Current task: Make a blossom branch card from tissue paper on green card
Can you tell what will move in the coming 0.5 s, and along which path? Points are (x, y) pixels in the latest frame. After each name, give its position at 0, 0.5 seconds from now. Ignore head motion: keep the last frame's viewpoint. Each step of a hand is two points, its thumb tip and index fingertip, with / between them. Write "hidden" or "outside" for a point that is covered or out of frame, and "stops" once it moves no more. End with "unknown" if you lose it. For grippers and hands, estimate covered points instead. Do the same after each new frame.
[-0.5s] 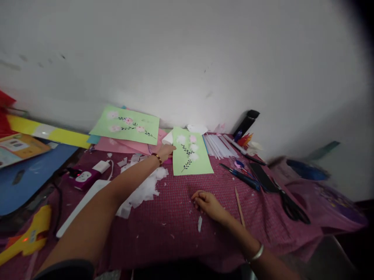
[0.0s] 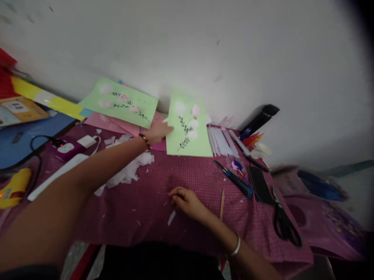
right hand: (175, 198)/(169, 199) (207, 233)/(198, 225)

